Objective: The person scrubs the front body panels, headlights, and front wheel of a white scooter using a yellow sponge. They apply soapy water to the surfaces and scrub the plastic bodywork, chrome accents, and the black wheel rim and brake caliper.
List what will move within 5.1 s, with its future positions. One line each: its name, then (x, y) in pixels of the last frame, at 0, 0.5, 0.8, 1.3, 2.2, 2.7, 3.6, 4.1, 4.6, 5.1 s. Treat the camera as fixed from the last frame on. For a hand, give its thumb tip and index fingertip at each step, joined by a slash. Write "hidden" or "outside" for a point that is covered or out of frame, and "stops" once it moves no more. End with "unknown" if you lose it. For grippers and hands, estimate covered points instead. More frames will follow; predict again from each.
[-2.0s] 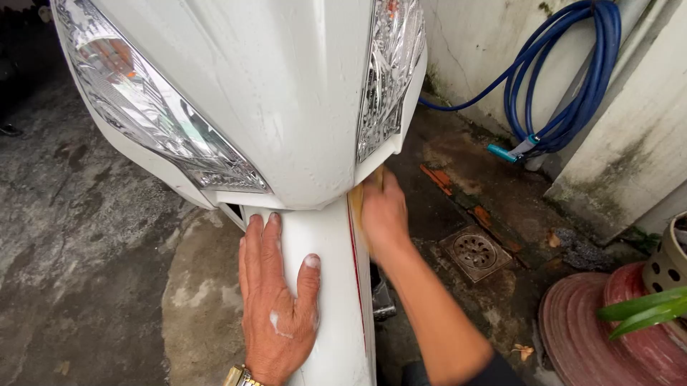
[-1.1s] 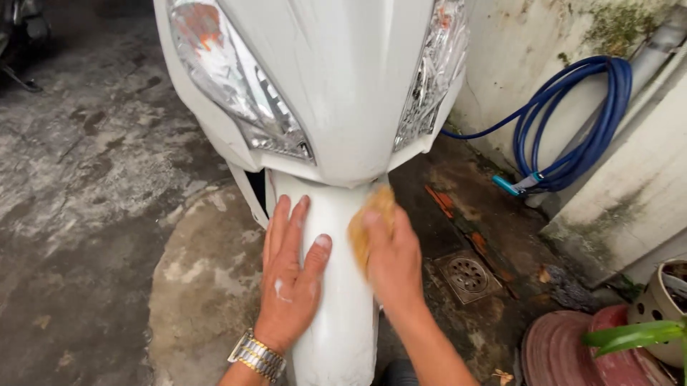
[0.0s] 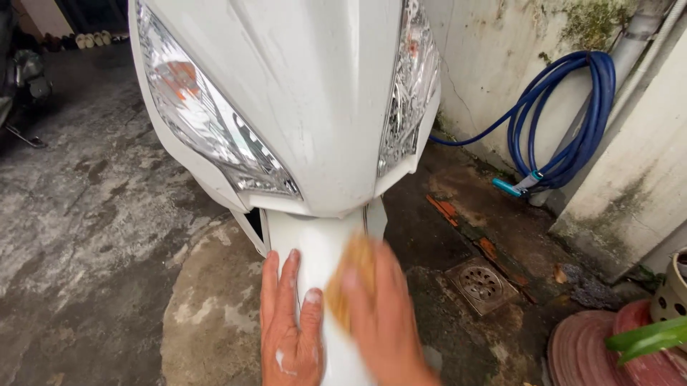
yellow sponge cloth: (351, 281) (362, 238) (364, 227) (358, 236) (343, 257) (297, 283) (261, 251) (256, 242) (269, 231) (270, 247)
left hand: (311, 295)/(292, 254) (314, 296)/(295, 255) (312, 293)/(294, 254) (311, 294)/(294, 255) (302, 295)/(291, 258) (290, 292)/(267, 265) (244, 237)/(244, 218) (239, 227)/(265, 200) (262, 211)/(270, 208) (269, 228)/(265, 211)
right hand: (350, 275)/(373, 239) (368, 223)/(361, 219) (378, 202)/(362, 213) (367, 218)/(359, 217) (346, 247)/(354, 220) (316, 308)/(289, 260) (317, 255)/(345, 211) (310, 256)/(341, 210) (298, 275)/(343, 214) (313, 262)/(341, 217)

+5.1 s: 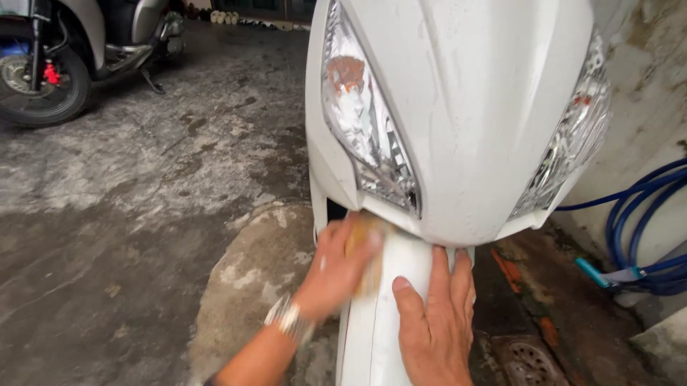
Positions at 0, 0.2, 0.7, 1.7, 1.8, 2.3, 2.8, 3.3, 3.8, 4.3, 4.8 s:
yellow sponge cloth: (365, 252) (375, 272) (364, 268) outside outside outside (389, 356) (354, 254) (376, 286) (382, 266) (395, 275)
left hand: (378, 235)/(365, 214) (383, 261)/(358, 223) (373, 249)/(369, 222) outside/(357, 372) outside/(364, 348) outside (407, 352)/(366, 280) (356, 213)/(357, 214) (381, 263)/(363, 231) (393, 226)/(374, 226) (407, 258)/(386, 211)
right hand: (405, 283)/(439, 247) (414, 280)/(439, 242) (409, 284)/(434, 249) (418, 294)/(435, 257) (416, 291)/(434, 254) (412, 302)/(422, 257) (398, 274)/(457, 235) (391, 275)/(453, 233) (429, 266)/(459, 235) (432, 275)/(456, 240) (431, 275)/(452, 242)

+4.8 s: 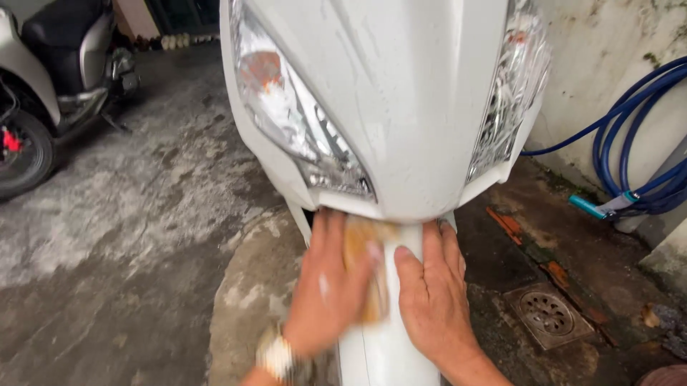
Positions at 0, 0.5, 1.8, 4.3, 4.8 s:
yellow sponge cloth: (367, 263) (371, 288) (333, 270) (456, 184) (464, 81)
left hand: (374, 243)/(346, 199) (376, 279)/(340, 226) (332, 261)/(332, 230) unknown
right hand: (406, 253)/(423, 214) (407, 254)/(421, 211) (402, 252)/(425, 214) (465, 200)/(514, 159) (420, 85)/(434, 45)

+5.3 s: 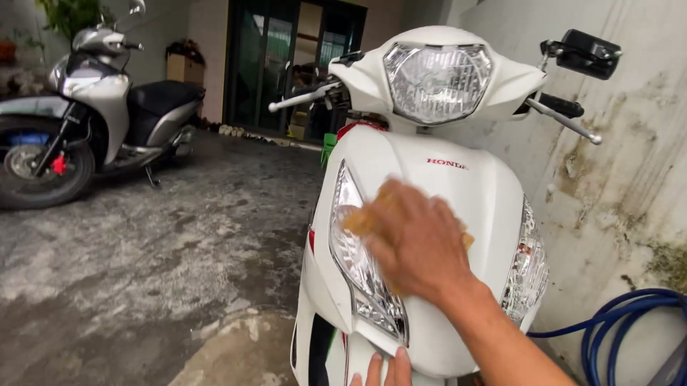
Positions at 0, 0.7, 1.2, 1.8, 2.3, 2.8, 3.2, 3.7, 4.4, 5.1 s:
yellow sponge cloth: (386, 231) (416, 258) (491, 237) (431, 213) (540, 254) (526, 230) (492, 209) (522, 290) outside outside
right hand: (364, 242)/(357, 202) (416, 244)/(397, 225) (472, 235)/(479, 218) (410, 201)/(410, 206) (537, 250)/(545, 238) (527, 221)/(518, 219) (492, 193)/(491, 204) (516, 285)/(522, 269) outside outside/(469, 376)

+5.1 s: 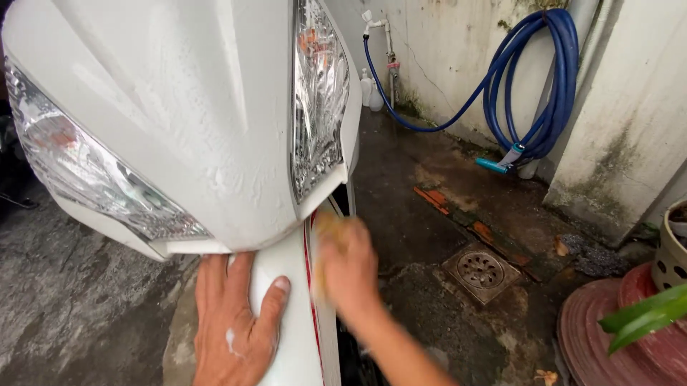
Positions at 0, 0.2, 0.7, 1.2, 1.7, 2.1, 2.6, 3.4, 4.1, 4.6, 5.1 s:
yellow sponge cloth: (325, 244) (337, 236) (318, 275) (289, 321) (317, 240) (313, 287) (325, 230) (316, 317) (266, 320) (262, 352) (208, 298)
left hand: (279, 282)/(255, 235) (279, 282)/(256, 242) (265, 281)/(252, 249) (247, 284)/(234, 248) (255, 274)/(237, 239) (250, 272)/(232, 236) (253, 272)/(237, 238) (254, 278)/(236, 241) (192, 304)/(206, 274) (216, 333)/(221, 316) (201, 294)/(184, 285)
right hand: (332, 230)/(331, 212) (329, 228)/(327, 213) (313, 268)/(324, 242) (288, 307)/(295, 268) (317, 238)/(315, 221) (305, 269)/(322, 236) (320, 223)/(342, 206) (311, 297)/(339, 262) (254, 325)/(267, 275) (258, 350)/(266, 275) (259, 300)/(287, 247)

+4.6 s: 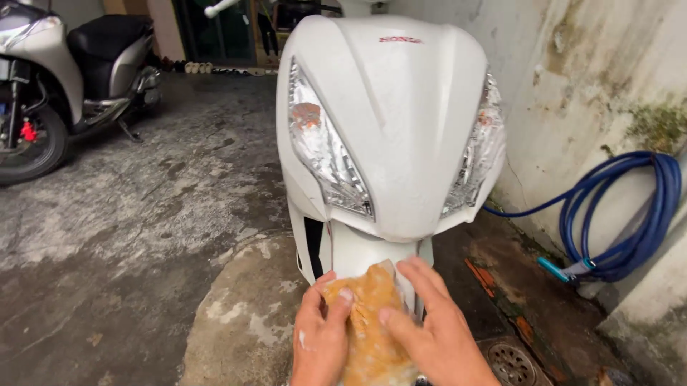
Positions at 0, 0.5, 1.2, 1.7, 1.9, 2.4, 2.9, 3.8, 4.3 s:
yellow sponge cloth: (370, 322) (334, 264) (331, 316) (355, 385) (348, 356) (344, 285) (349, 277) (342, 256) (349, 300)
left hand: (340, 292)/(337, 282) (341, 258)/(311, 248) (345, 311)/(316, 270) (367, 377)/(327, 322) (360, 347)/(318, 303) (345, 265)/(319, 244) (354, 261)/(327, 236) (343, 237)/(326, 225) (350, 281)/(323, 249)
right hand: (379, 316)/(391, 265) (377, 282)/(401, 253) (374, 285)/(397, 255) (378, 288)/(399, 256) (378, 290)/(398, 257) (379, 290)/(398, 258) (381, 294)/(396, 261) (379, 291)/(396, 259) (384, 295)/(398, 261)

